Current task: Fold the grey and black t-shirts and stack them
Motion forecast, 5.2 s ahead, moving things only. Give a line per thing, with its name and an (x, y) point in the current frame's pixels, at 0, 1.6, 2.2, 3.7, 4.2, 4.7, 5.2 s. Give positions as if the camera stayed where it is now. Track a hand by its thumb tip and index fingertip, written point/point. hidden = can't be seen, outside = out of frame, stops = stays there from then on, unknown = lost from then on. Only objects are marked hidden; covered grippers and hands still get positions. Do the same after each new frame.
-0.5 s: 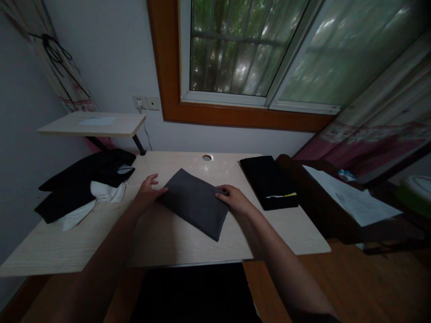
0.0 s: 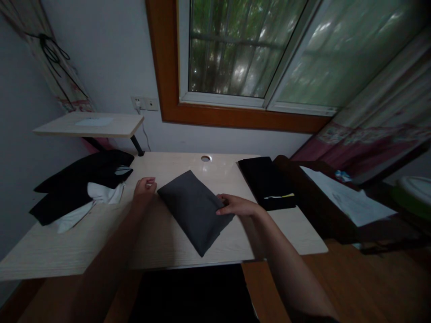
folded grey t-shirt: (195, 211) (201, 197) (198, 207) (273, 177) (272, 176) (270, 177) (274, 177)
right hand: (217, 213)/(214, 204) (212, 187)/(215, 178) (207, 189)/(204, 194) (279, 167)/(277, 164) (276, 170)/(280, 170) (274, 165)/(279, 163) (253, 162)/(256, 156)

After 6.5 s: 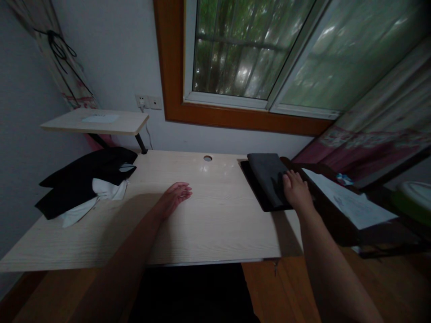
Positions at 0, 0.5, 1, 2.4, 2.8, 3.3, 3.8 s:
left hand: (187, 186)/(188, 186) (185, 187)/(187, 185) (185, 187)/(187, 185) (185, 187)/(186, 185) (183, 186)/(185, 185) (178, 185)/(179, 184) (117, 168)/(117, 158)
right hand: (284, 178)/(285, 171) (245, 166)/(248, 158) (234, 177)/(232, 167) (235, 177)/(234, 172) (236, 184)/(234, 178) stops

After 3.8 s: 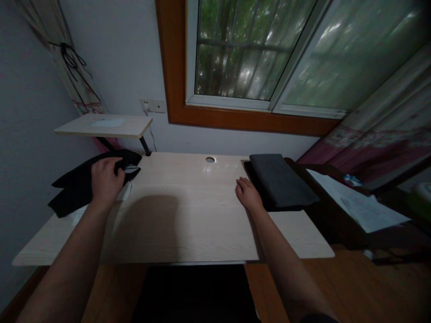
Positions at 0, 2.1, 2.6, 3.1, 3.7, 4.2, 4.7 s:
black Nike t-shirt: (89, 178) (182, 193) (194, 196) (194, 193) (195, 189) (183, 180) (192, 181)
right hand: (238, 186)/(236, 180) (204, 206)/(198, 202) (241, 183)/(241, 180) (242, 183)/(237, 176) (207, 214)/(206, 205) (244, 184)/(242, 183) (260, 186)/(258, 186)

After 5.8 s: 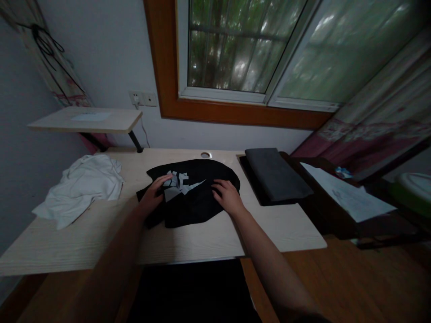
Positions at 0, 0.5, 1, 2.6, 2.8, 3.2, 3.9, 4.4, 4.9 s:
black Nike t-shirt: (191, 192) (193, 193) (195, 195) (195, 217) (194, 221) (194, 211) (200, 220) (193, 224) (190, 225)
left hand: (169, 191)/(173, 177) (162, 190)/(161, 169) (155, 185)/(154, 166) (173, 202)/(189, 194) (173, 203)/(189, 194) (165, 190)/(171, 176) (171, 200)/(182, 193) (163, 183)/(163, 174) (165, 184)/(166, 186)
right hand: (214, 191)/(211, 187) (233, 187)/(231, 185) (237, 186)/(239, 176) unknown

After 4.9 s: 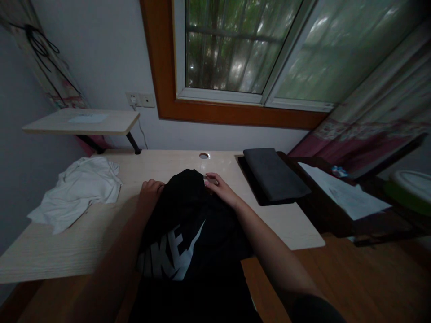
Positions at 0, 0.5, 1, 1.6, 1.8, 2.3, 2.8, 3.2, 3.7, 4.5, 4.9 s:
left hand: (164, 186)/(165, 187) (142, 178)/(143, 178) (126, 180)/(125, 179) (122, 181)/(121, 180) (127, 180)/(126, 180) (128, 182)/(129, 181) (125, 183)/(127, 182) (129, 183)/(130, 181) (137, 182)/(138, 176) (170, 197)/(175, 198) (169, 194)/(174, 189)
right hand: (205, 183)/(205, 176) (199, 179)/(201, 175) (201, 177)/(196, 173) (208, 182)/(209, 183) (216, 180)/(219, 182) (208, 185)/(208, 183) (219, 176)/(221, 178) (240, 170)/(242, 172) (234, 174)/(239, 169) (212, 197)/(208, 196) (218, 196)/(215, 191)

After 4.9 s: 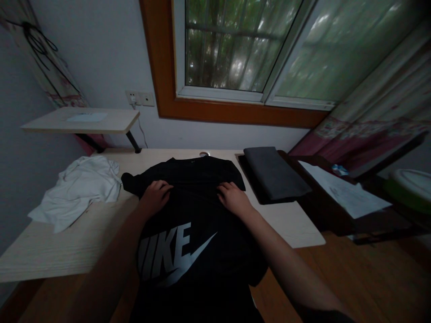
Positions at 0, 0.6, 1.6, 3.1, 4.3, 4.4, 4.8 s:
left hand: (169, 193)/(175, 188) (157, 203)/(163, 197) (171, 189)/(167, 179) (168, 186)/(168, 176) (134, 185)/(134, 179) (133, 182)/(133, 176) (111, 173)/(113, 166)
right hand: (219, 194)/(216, 190) (214, 207)/(213, 207) (224, 182)/(224, 173) (208, 185)/(207, 176) (203, 184)/(202, 174) (203, 183)/(202, 174) (200, 184)/(199, 175)

